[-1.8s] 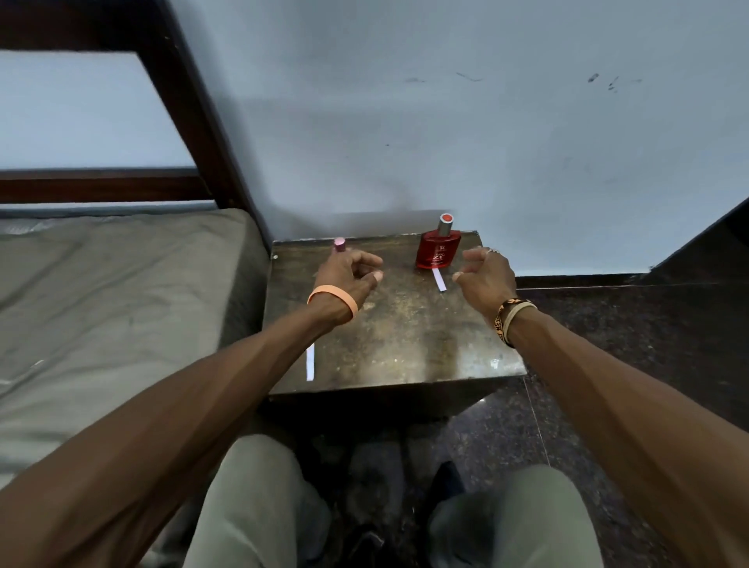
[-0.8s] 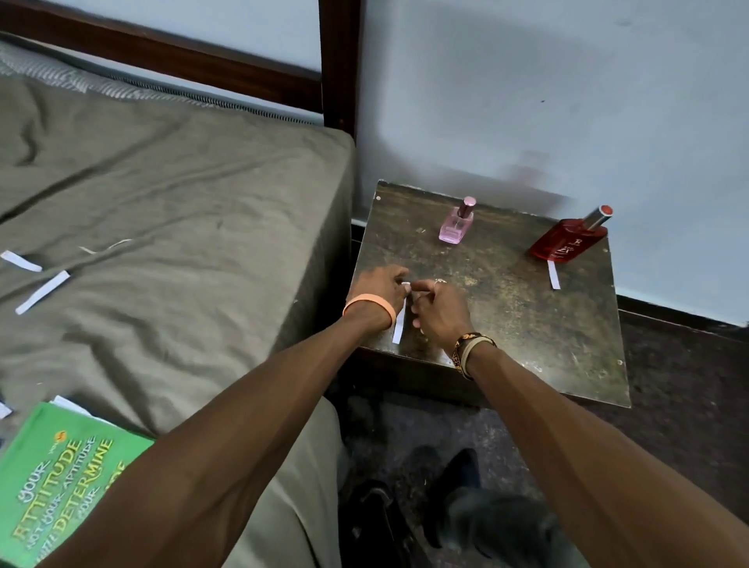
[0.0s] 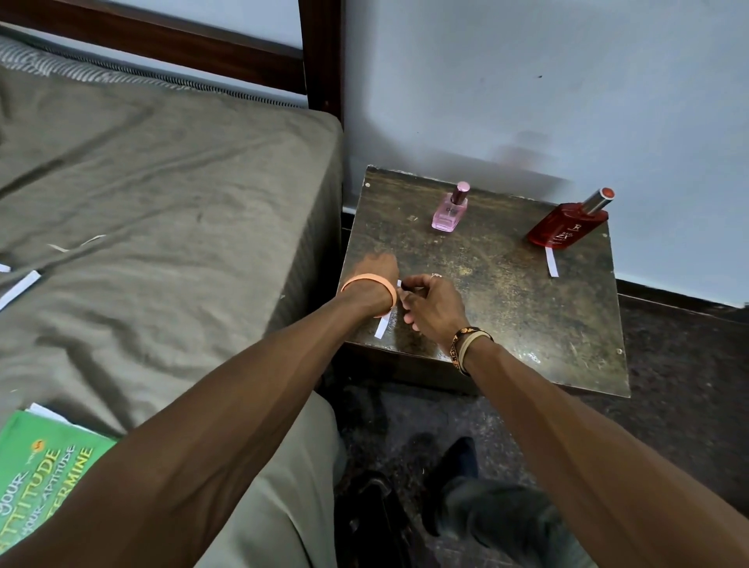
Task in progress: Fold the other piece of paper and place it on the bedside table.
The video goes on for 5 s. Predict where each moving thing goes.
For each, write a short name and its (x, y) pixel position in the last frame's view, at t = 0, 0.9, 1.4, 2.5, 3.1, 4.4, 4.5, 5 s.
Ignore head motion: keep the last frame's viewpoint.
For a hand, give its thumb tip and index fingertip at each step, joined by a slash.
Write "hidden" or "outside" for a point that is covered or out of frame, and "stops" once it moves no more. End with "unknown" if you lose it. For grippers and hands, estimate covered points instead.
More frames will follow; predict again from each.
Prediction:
white paper strip: (387, 316) (384, 319) (382, 320) (387, 322) (389, 324) (572, 451) (589, 433) (601, 429)
left hand: (394, 289)/(391, 276) (388, 285)/(390, 278) (391, 289)/(387, 292) (402, 291)/(397, 277) (403, 290)/(402, 291) (541, 364)/(539, 356) (542, 347)/(532, 341) (553, 372)/(543, 344)
right hand: (399, 288)/(400, 284) (406, 297)/(403, 291) (379, 322)/(386, 321) (388, 312)/(413, 279) (391, 311)/(409, 286) (542, 434)/(533, 397) (563, 429)/(556, 401) (613, 427)/(599, 399)

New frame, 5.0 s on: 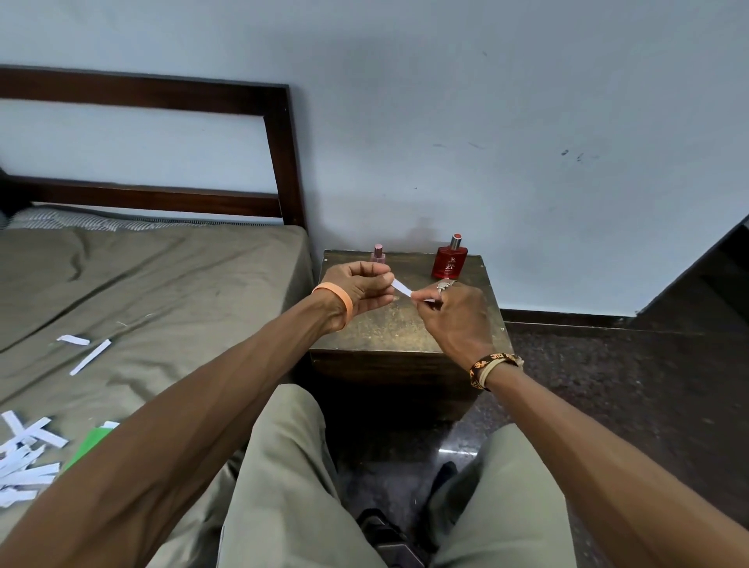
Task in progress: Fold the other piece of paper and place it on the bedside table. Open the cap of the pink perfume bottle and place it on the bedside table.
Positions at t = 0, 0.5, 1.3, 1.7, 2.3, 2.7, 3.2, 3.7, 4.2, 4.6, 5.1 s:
white paper strip: (405, 290) (404, 285) (413, 312) stops
pink perfume bottle: (378, 259) (378, 259) (378, 259) (378, 259) (378, 259) (378, 259) (378, 259) (377, 267) (397, 260) (439, 254) (482, 277)
pink perfume cap: (378, 249) (378, 249) (378, 249) (378, 249) (378, 249) (378, 249) (378, 249) (379, 255) (399, 247) (443, 241) (489, 261)
left hand: (392, 283)/(388, 275) (386, 294)/(388, 278) (411, 295)/(410, 292) (417, 306)/(417, 302) (416, 309)/(414, 305) (386, 274)/(384, 272) (366, 266)/(357, 253) (376, 269)/(375, 261) (395, 265)/(393, 255) (439, 257)/(433, 246) (473, 272)/(478, 262)
right hand: (419, 297)/(414, 290) (421, 301)/(419, 297) (414, 331)/(418, 331) (418, 329)/(426, 329) (414, 330)/(423, 331) (425, 314)/(434, 320) (386, 273)/(397, 261) (380, 267)/(377, 256) (392, 261)/(395, 253) (431, 254)/(441, 246) (476, 271)/(484, 266)

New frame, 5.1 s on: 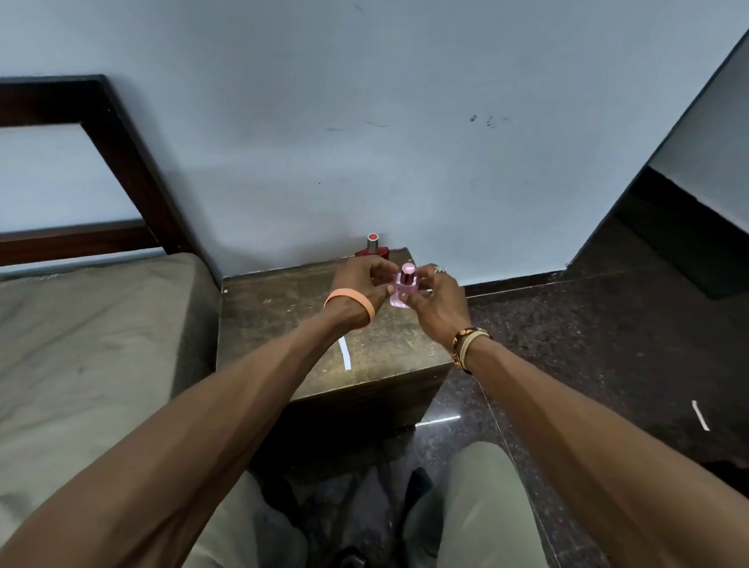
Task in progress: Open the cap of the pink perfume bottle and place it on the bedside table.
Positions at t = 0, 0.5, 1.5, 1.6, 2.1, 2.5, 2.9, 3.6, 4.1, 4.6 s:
pink perfume bottle: (404, 293) (411, 321) (402, 339) stops
pink perfume cap: (408, 273) (415, 306) (405, 322) (406, 323) (405, 323) (405, 322) (406, 323) (403, 320) (378, 296) (287, 300)
left hand: (393, 289)/(397, 275) (404, 318)/(408, 307) (409, 331)/(407, 318) (408, 331)/(407, 314) (408, 333)/(406, 312) (408, 334)/(405, 304) (406, 333)/(409, 306) (404, 329)/(406, 309) (383, 308)/(380, 290) (293, 314)/(290, 296)
right hand: (395, 289)/(404, 278) (403, 320)/(411, 312) (397, 341)/(405, 332) (399, 342)/(404, 333) (398, 340)/(406, 337) (401, 339)/(408, 336) (400, 339)/(406, 335) (394, 341)/(401, 327) (389, 309)/(392, 288) (304, 304)/(285, 297)

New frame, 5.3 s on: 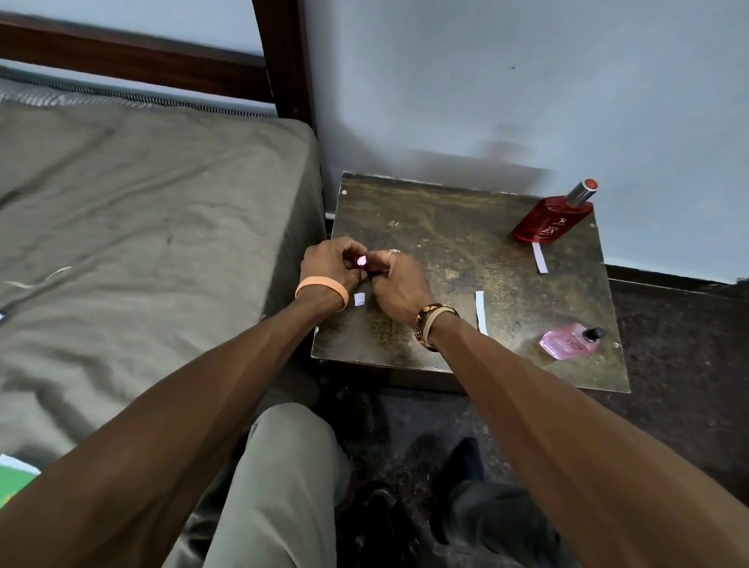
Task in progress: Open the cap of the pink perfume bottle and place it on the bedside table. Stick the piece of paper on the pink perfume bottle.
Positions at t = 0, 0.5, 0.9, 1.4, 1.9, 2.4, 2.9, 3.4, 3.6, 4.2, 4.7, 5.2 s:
white paper strip: (481, 314) (481, 314) (481, 314) (481, 314) (482, 326) (483, 327) (489, 326) (519, 327) (542, 344) (606, 347) (573, 364) (558, 363)
left hand: (363, 277)/(364, 258) (362, 279)/(356, 238) (399, 253)/(399, 239) (481, 292)/(477, 289) (483, 301)/(480, 298) (483, 301)/(481, 303) (493, 302)/(492, 300) (531, 281)/(523, 269) (549, 287)/(549, 286) (601, 282)/(603, 282) (573, 323)/(579, 329) (556, 330)/(560, 332)
right hand: (380, 286)/(356, 262) (404, 279)/(392, 252) (495, 285)/(486, 274) (495, 303)/(489, 300) (481, 313)/(488, 315) (482, 315)/(488, 314) (480, 308)/(480, 308) (518, 307)/(508, 305) (538, 323)/(532, 316) (597, 366)/(601, 338) (640, 390)/(655, 351) (557, 343)/(567, 330)

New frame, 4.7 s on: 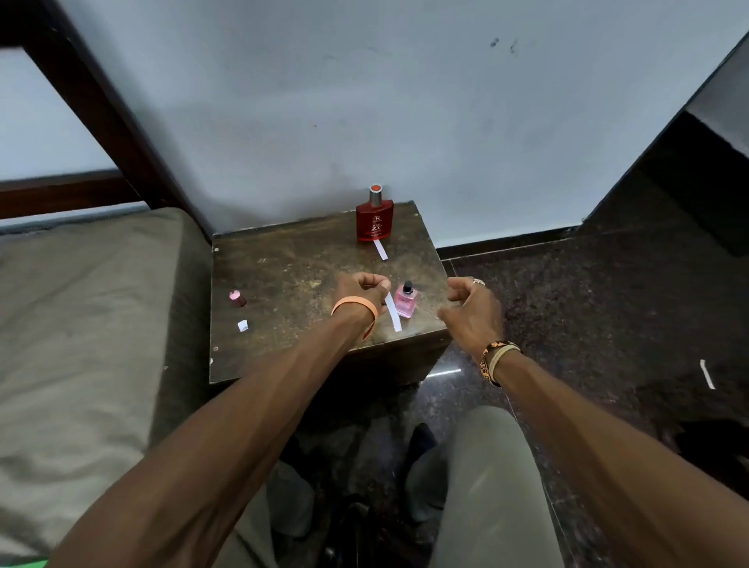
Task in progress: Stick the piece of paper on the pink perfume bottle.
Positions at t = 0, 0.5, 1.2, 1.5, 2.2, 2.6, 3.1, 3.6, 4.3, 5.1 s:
white paper strip: (392, 312) (394, 318) (374, 312) (333, 268) (325, 236) (335, 256) (359, 267) (352, 287) (351, 281) (346, 270)
pink perfume bottle: (405, 302) (406, 301) (389, 269) (383, 280) (450, 301) (425, 373) (458, 356) (430, 363) (366, 322) (377, 292)
left hand: (386, 284)/(387, 285) (388, 294)/(387, 294) (363, 271)/(364, 272) (309, 228)/(310, 225) (302, 152)/(310, 150) (317, 180)/(322, 179) (344, 207)/(345, 207) (338, 231)/(341, 233) stops
right hand: (443, 313)/(447, 284) (393, 304)/(400, 292) (369, 270)/(382, 244) (371, 254)/(396, 202) (432, 292)/(427, 134) (394, 363)/(366, 232) (450, 336)/(395, 257) (422, 349)/(382, 276) (363, 338)/(363, 270) (358, 305)/(353, 248)

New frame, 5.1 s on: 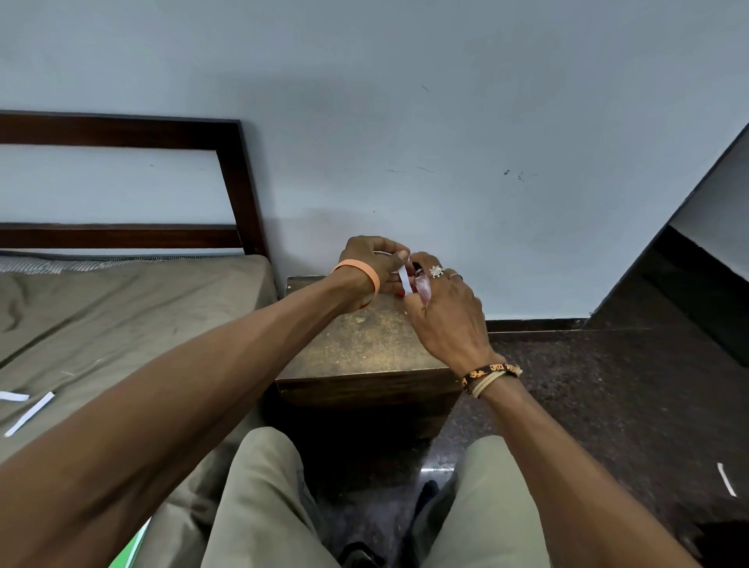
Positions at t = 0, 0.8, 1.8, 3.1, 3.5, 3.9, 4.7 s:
white paper strip: (405, 280) (398, 282) (384, 335) (430, 339) (424, 338) (386, 320) (283, 327)
pink perfume bottle: (424, 289) (411, 332) (423, 338) (447, 329) (445, 330) (437, 327) (420, 322)
left hand: (404, 258)/(406, 258) (396, 259)/(396, 261) (389, 308)/(393, 309) (434, 324)/(436, 324) (429, 323)/(430, 323) (387, 302)/(389, 302) (278, 307)/(279, 308)
right hand: (413, 293)/(413, 264) (402, 330)/(403, 291) (412, 336)/(423, 320) (435, 328)/(440, 318) (436, 333)/(449, 317) (421, 304)/(434, 287) (304, 318)/(304, 307)

